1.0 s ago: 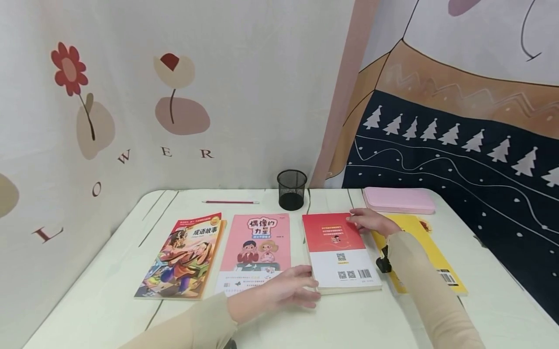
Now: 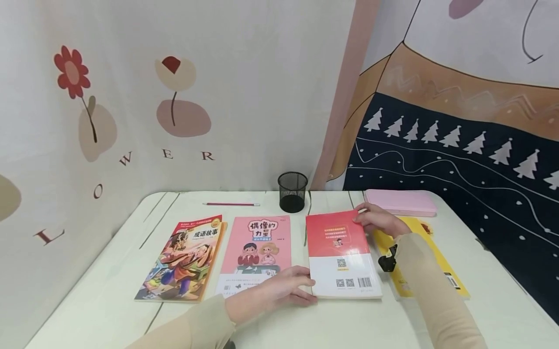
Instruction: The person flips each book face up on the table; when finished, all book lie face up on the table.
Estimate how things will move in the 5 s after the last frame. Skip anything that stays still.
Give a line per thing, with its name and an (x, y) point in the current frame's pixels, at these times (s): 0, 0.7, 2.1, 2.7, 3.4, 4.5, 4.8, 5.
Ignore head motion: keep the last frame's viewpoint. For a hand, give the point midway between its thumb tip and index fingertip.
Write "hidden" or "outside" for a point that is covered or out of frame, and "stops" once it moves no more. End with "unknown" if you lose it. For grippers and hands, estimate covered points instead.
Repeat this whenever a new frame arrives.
red and white book: (341, 254) (343, 248) (341, 242) (341, 241) (349, 237) (342, 236) (339, 236) (335, 236)
left hand: (306, 278) (307, 277) (300, 261) (299, 262) (306, 266) (306, 279) (311, 279) (311, 276)
right hand: (347, 216) (355, 206) (359, 204) (362, 201) (364, 191) (362, 189) (359, 188) (357, 188)

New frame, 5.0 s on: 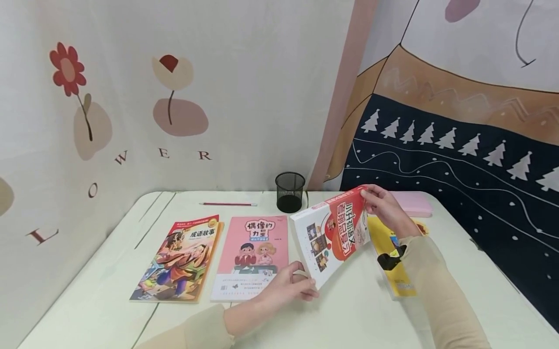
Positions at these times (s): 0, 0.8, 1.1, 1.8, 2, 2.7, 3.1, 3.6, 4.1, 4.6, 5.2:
red and white book: (332, 236) (332, 240) (330, 243) (328, 252) stops
left hand: (308, 276) (314, 284) (317, 288) (329, 299) (336, 304) (339, 316) (329, 307) (293, 263) (287, 264) (290, 270) (291, 275)
right hand: (355, 188) (342, 190) (336, 195) (322, 204) (319, 205) (311, 215) (319, 211) (346, 221) (354, 230) (348, 230) (338, 226)

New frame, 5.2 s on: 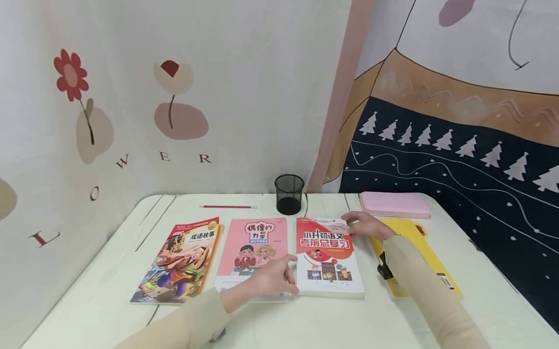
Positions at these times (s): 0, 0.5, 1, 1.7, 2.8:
left hand: (291, 276) (290, 275) (290, 276) (309, 274) (343, 286)
right hand: (337, 227) (337, 227) (338, 227) (364, 217) (409, 226)

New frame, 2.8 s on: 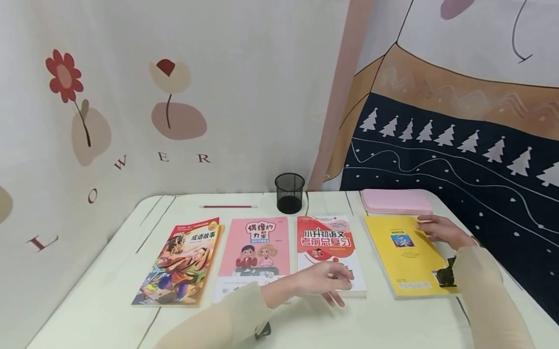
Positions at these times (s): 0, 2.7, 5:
yellow book: (413, 254) (412, 255) (413, 242)
left hand: (346, 286) (400, 295) (365, 255)

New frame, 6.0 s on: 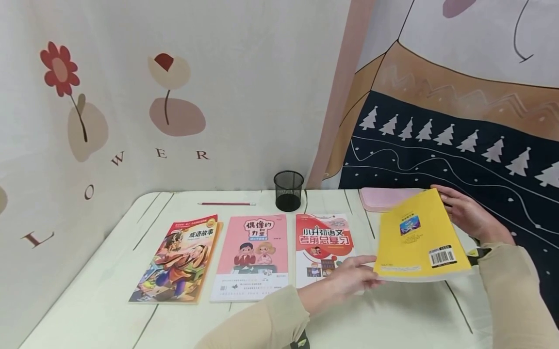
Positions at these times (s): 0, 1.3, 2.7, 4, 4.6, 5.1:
yellow book: (418, 238) (409, 240) (411, 254) (408, 264) stops
left hand: (374, 268) (390, 287) (401, 293) (403, 305) (374, 267) (364, 268)

